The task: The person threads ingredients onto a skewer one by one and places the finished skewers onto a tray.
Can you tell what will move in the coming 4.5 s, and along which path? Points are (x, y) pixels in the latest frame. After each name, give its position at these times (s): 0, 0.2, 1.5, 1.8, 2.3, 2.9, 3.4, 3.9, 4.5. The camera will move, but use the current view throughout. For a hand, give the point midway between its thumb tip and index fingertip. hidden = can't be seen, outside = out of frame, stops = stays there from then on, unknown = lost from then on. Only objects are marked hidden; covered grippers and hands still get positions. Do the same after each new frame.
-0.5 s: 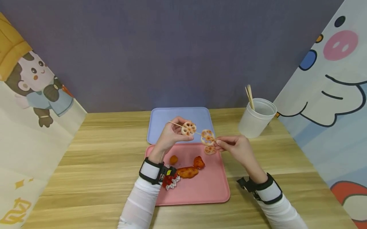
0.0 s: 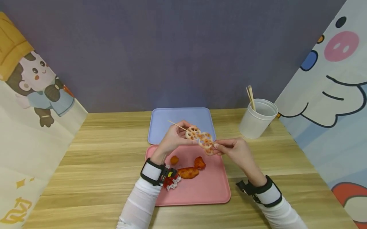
wooden skewer: (192, 134) (192, 133) (213, 129) (218, 129) (225, 129) (227, 128) (227, 128) (224, 126) (215, 120)
lotus root slice: (206, 140) (206, 140) (227, 136) (231, 136) (237, 136) (239, 135) (239, 135) (236, 132) (228, 128)
lotus root slice: (193, 134) (194, 132) (215, 129) (220, 130) (227, 130) (229, 128) (229, 128) (226, 126) (217, 121)
lotus root slice: (211, 151) (211, 151) (211, 151) (211, 151) (213, 150) (213, 151) (214, 151) (212, 149) (200, 135)
left hand: (195, 134) (197, 135) (215, 143) (215, 147) (218, 151) (216, 152) (217, 152) (217, 149) (204, 136)
right hand: (217, 144) (217, 144) (238, 141) (243, 142) (247, 142) (250, 141) (250, 140) (247, 138) (238, 133)

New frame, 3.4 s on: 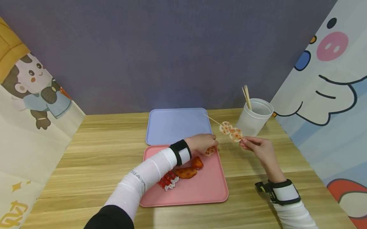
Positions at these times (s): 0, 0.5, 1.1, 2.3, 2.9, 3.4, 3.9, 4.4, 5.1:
wooden skewer: (224, 127) (221, 125) (212, 120) (200, 121) (195, 124) stops
lotus root slice: (236, 134) (233, 132) (225, 127) (215, 127) (213, 130) stops
lotus root slice: (226, 128) (223, 126) (214, 121) (204, 122) (201, 125) stops
lotus root slice: (210, 150) (209, 149) (197, 135) (172, 120) (163, 115) (164, 116) (165, 115) (166, 115) (169, 118)
left hand: (214, 151) (214, 148) (201, 135) (174, 121) (165, 114) (166, 114) (167, 114) (168, 115) (171, 118)
right hand: (246, 140) (243, 137) (235, 132) (225, 131) (223, 134) stops

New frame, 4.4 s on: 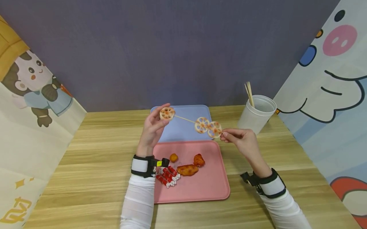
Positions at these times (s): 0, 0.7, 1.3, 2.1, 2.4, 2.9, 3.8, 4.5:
lotus root slice: (214, 130) (215, 131) (215, 131) (214, 132) (214, 132) (214, 134) (210, 137) (208, 133)
lotus root slice: (167, 113) (170, 116) (176, 118) (181, 121) (183, 122) (183, 123) (187, 123) (197, 113)
left hand: (169, 113) (172, 116) (179, 119) (184, 122) (185, 123) (187, 125) (189, 124) (174, 120)
right hand: (225, 133) (226, 133) (226, 134) (225, 135) (225, 135) (224, 137) (219, 143) (214, 143)

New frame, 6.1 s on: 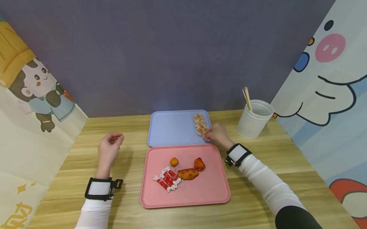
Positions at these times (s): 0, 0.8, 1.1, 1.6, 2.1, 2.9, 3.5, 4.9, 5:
left hand: (122, 136) (121, 135) (122, 135) (135, 131) (147, 129) (155, 126) (157, 124) (180, 120) (183, 121)
right hand: (206, 136) (205, 140) (205, 141) (218, 123) (252, 104) (251, 101) (252, 96) (255, 97) (250, 100)

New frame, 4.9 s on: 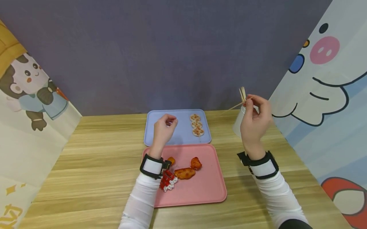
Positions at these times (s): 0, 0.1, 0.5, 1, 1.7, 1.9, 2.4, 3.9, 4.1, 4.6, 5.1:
wooden skewer: (239, 105) (235, 107) (215, 119) (208, 126) (190, 118) (189, 118) (185, 119) (210, 122) (215, 122) (217, 120) (217, 119)
left hand: (178, 120) (181, 120) (194, 125) (201, 132) (195, 125) (195, 125) (192, 122) (201, 158) (201, 160) (199, 166) (198, 164)
right hand: (253, 97) (247, 100) (231, 110) (220, 119) (218, 122) (216, 126) (211, 138) (233, 142) (237, 142) stops

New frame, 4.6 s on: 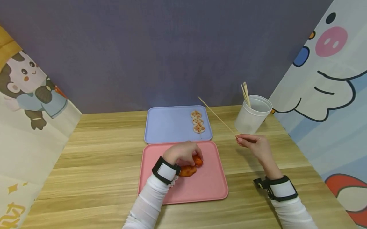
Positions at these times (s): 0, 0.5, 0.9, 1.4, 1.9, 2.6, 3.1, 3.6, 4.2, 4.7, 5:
wooden skewer: (218, 117) (218, 116) (211, 114) (206, 113) (199, 114) (194, 119) (192, 122) stops
red-orange chicken chunk: (197, 161) (197, 160) (192, 140) (185, 129) (175, 117) (162, 108) (156, 106) stops
left hand: (200, 163) (198, 162) (195, 142) (189, 130) (176, 115) (163, 107) (157, 105) stops
right hand: (241, 138) (240, 137) (237, 134) (233, 132) (227, 132) (225, 136) stops

